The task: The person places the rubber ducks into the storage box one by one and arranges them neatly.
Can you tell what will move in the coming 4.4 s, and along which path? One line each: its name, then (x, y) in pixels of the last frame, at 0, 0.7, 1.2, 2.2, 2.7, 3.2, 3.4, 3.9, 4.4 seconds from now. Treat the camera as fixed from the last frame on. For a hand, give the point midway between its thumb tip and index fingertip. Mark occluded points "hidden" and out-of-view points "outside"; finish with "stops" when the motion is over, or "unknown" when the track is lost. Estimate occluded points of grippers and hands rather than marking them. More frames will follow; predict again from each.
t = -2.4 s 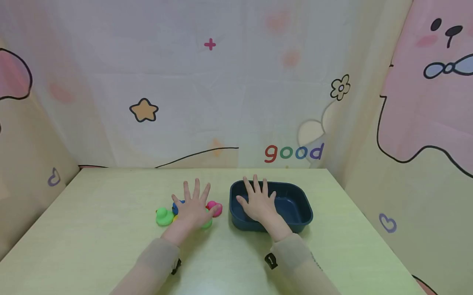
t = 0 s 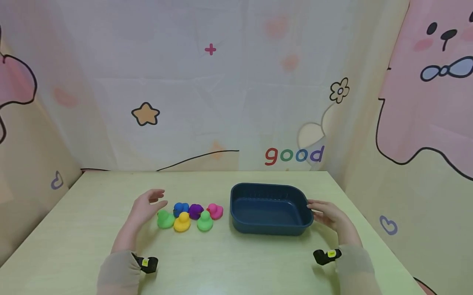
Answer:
dark blue storage box: (271, 209) (266, 209) (260, 209) stops
green rubber duck: (166, 220) (166, 220) (166, 219) (167, 218) (157, 212) (160, 212) stops
left hand: (173, 193) (172, 206) (173, 211) (172, 212) (163, 207) (166, 209) stops
right hand: (303, 200) (300, 199) (295, 198) stops

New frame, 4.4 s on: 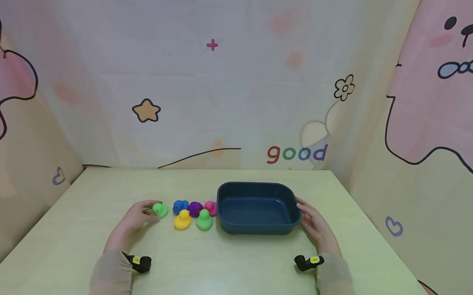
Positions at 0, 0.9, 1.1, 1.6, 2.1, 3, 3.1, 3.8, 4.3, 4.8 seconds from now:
green rubber duck: (160, 210) (157, 202) (159, 201) (179, 190) (216, 184) (276, 192) (278, 194) (277, 202) stops
left hand: (169, 206) (165, 198) (167, 196) (186, 186) (220, 181) (278, 189) (280, 190) (280, 200) (278, 201) (268, 195)

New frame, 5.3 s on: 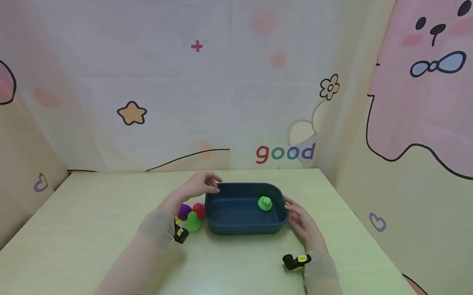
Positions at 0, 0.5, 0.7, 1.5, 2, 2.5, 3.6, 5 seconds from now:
blue rubber duck: (168, 209) (168, 209) (168, 209) (168, 209) (168, 209) (163, 204) (161, 198) (230, 184)
left hand: (224, 184) (192, 183) (182, 187) (175, 202) (177, 205) (173, 200) (169, 193) (234, 181)

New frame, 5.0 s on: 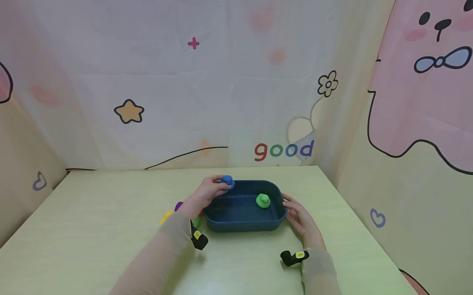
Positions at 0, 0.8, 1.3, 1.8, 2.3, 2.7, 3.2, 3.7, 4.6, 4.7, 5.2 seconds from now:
blue rubber duck: (228, 182) (246, 192) (246, 198) (245, 201) stops
left hand: (232, 179) (250, 190) (249, 196) (247, 199) (240, 193) (226, 191) (197, 187) (180, 193) (178, 213) (177, 212) (172, 203)

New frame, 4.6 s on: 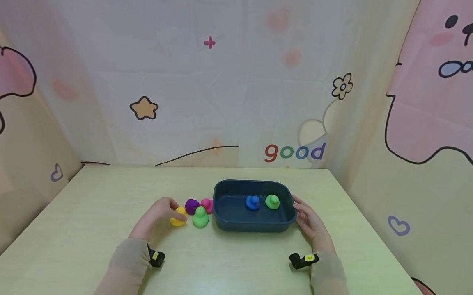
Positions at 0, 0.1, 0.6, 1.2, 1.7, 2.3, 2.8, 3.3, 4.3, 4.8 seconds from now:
yellow rubber duck: (178, 217) (177, 217) (173, 207) (174, 209) (175, 209) (174, 207) (174, 202) (174, 199) (175, 198) (176, 194)
left hand: (188, 210) (187, 209) (183, 201) (182, 203) (182, 207) (183, 205) (183, 198) (183, 196) (184, 194) (184, 190)

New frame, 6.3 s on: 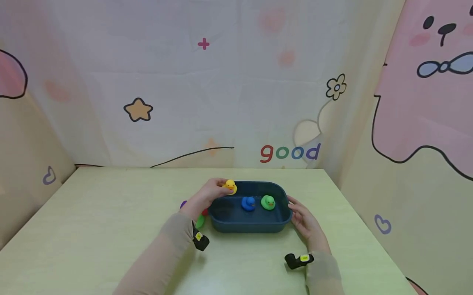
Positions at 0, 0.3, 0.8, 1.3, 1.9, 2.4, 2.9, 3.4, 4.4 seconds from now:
yellow rubber duck: (230, 187) (232, 192) (233, 200) stops
left hand: (234, 184) (236, 190) (237, 198) (236, 201) (240, 195) (218, 187) (193, 196) (194, 203) (192, 200)

